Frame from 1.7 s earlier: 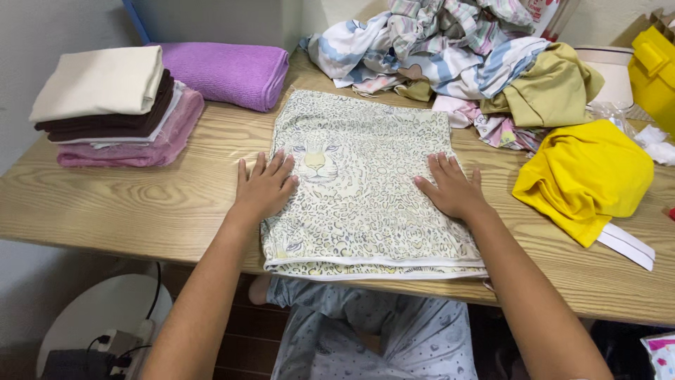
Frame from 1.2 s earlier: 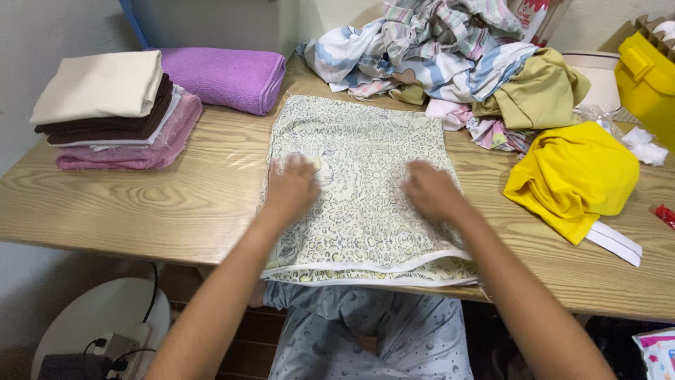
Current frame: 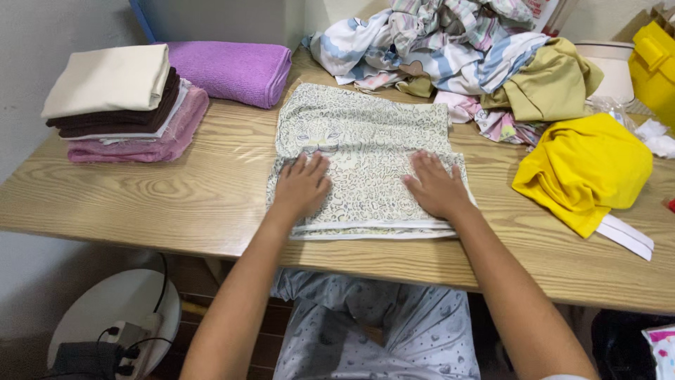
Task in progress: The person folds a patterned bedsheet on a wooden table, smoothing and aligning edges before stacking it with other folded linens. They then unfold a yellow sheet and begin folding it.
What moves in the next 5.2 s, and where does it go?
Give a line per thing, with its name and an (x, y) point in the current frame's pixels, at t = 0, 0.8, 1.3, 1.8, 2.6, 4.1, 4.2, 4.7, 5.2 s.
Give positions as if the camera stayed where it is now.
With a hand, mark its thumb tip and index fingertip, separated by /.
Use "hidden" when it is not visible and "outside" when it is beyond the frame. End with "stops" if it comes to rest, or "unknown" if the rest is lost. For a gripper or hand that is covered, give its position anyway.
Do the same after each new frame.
leopard-print cloth: (366, 167) (369, 167) (369, 166) (370, 168) (368, 185) (371, 204) stops
left hand: (328, 178)/(325, 156) (352, 185)/(346, 160) (332, 182)/(329, 160) (307, 189)/(302, 165) (336, 167)/(336, 154) (329, 172)/(325, 168) (342, 170)/(339, 161) (344, 172)/(342, 151) (307, 168)/(304, 147)
right hand: (405, 177)/(415, 152) (370, 183)/(383, 155) (397, 177)/(409, 154) (438, 189)/(446, 163) (382, 166)/(386, 165) (402, 179)/(420, 162) (377, 176)/(389, 153) (376, 169)/(387, 146) (434, 166)/(448, 146)

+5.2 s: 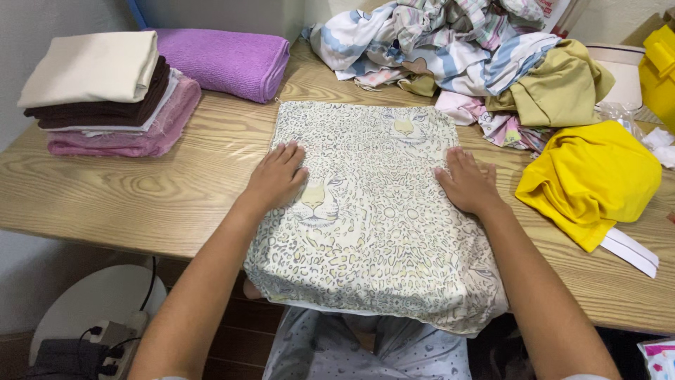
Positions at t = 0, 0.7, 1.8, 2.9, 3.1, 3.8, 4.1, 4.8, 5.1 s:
left hand: (304, 170)/(301, 147) (339, 166)/(341, 147) (350, 155)/(346, 135) (297, 148)/(292, 145) (282, 133)/(279, 126) (275, 123)/(272, 116) (268, 107)/(267, 105) (262, 76)/(260, 74) (260, 90)/(260, 87)
right hand: (436, 170)/(451, 149) (363, 167)/(372, 144) (365, 156)/(375, 134) (426, 151)/(428, 146) (442, 133)/(442, 130) (434, 132)/(439, 126) (448, 118)/(454, 113) (454, 94)/(458, 85) (455, 106)/(458, 96)

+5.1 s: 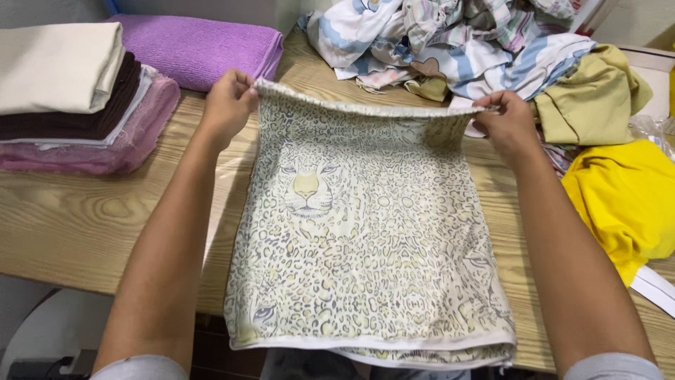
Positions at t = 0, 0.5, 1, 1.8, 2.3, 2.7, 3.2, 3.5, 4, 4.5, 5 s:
leopard-print cloth: (367, 227) (368, 236) (367, 237) (366, 235) (367, 235) (367, 235) (370, 237) (373, 246) (376, 248) (367, 247) (375, 249)
left hand: (256, 90)/(256, 87) (253, 154)/(252, 147) (252, 165)/(250, 159) (249, 163)/(247, 157) (300, 149)/(297, 136) (328, 165)/(317, 139) (328, 176)/(316, 149) (329, 184)/(314, 153) (308, 182)/(294, 155) (344, 175)/(339, 151) (284, 158)/(287, 148)
right hand: (476, 115)/(480, 104) (473, 172)/(474, 162) (474, 185)/(474, 178) (483, 191)/(482, 182) (433, 155)/(434, 141) (399, 167)/(411, 143) (401, 178)/(413, 150) (411, 185)/(424, 157) (439, 191)/(456, 166) (372, 177)/(379, 150) (457, 170)/(452, 156)

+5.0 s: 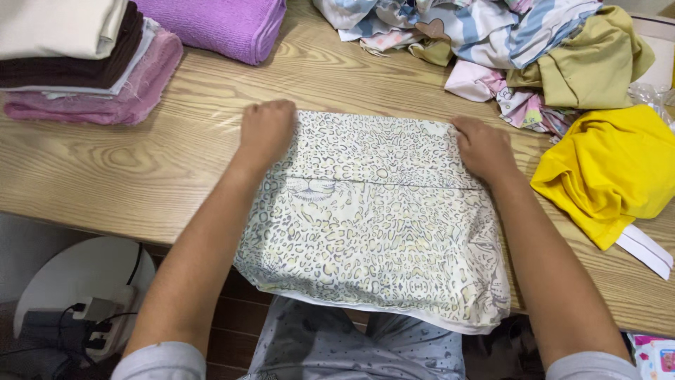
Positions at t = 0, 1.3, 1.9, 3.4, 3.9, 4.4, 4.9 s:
leopard-print cloth: (374, 213) (372, 135) (373, 162) (369, 164) (371, 168) (375, 179) (372, 179)
left hand: (284, 120)/(288, 111) (241, 46)/(238, 40) (253, 143)/(251, 136) (332, 143)/(314, 111) (314, 138)/(293, 107) (308, 154)/(296, 122) (378, 168)/(377, 140)
right hand: (459, 135)/(455, 121) (508, 88)/(516, 78) (493, 167)/(492, 154) (425, 140)/(443, 115) (432, 141)/(451, 118) (443, 158)/(451, 130) (380, 163)/(389, 132)

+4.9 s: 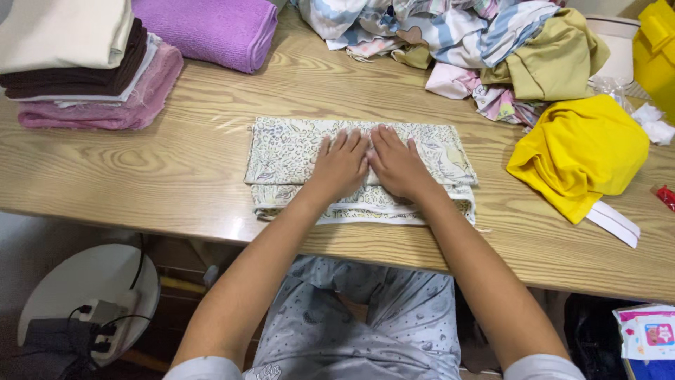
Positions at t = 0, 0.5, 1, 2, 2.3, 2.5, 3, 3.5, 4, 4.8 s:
leopard-print cloth: (362, 172) (358, 171) (360, 161) (364, 146) (363, 145) (366, 148) (367, 151) (366, 146) stops
left hand: (366, 161)/(364, 136) (326, 157)/(327, 132) (306, 154)/(301, 131) (332, 164)/(336, 144) (325, 192)/(321, 147) (299, 195)/(307, 153) (279, 180)/(288, 166) (282, 143)/(268, 143) (281, 149)/(265, 146) (289, 144)/(280, 133)
right hand: (368, 156)/(375, 128) (422, 154)/(428, 129) (426, 156)/(425, 132) (404, 163)/(398, 146) (414, 176)/(410, 149) (434, 209)/(424, 160) (461, 185)/(448, 167) (452, 153)/(462, 141) (448, 147)/(451, 133) (421, 152)/(422, 147)

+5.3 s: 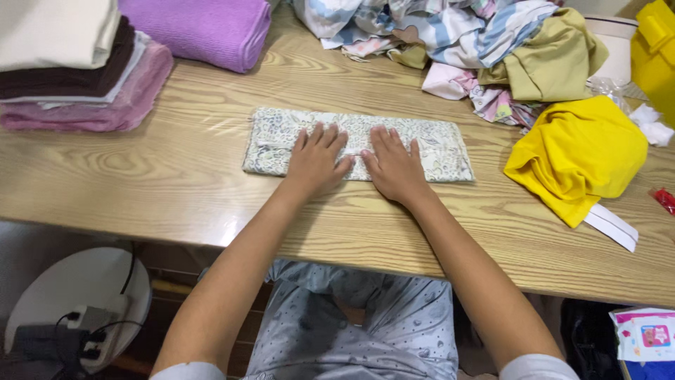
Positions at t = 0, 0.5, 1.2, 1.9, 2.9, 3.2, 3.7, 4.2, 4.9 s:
leopard-print cloth: (359, 146) (360, 133) (360, 132) (361, 130) (361, 127) (364, 127) (364, 129) (363, 138) (362, 160)
left hand: (352, 159)/(345, 133) (336, 135)/(329, 112) (313, 120)/(305, 104) (346, 140)/(348, 121) (349, 129)/(346, 106) (359, 144)/(358, 122) (334, 138)/(335, 121) (322, 140)/(318, 134) (341, 163)/(336, 143)
right hand: (364, 153)/(375, 128) (395, 133)/(402, 112) (413, 128)/(423, 109) (378, 139)/(384, 118) (395, 123)/(405, 101) (369, 138)/(372, 114) (392, 139)/(396, 117) (420, 155)/(417, 136) (445, 172)/(472, 163)

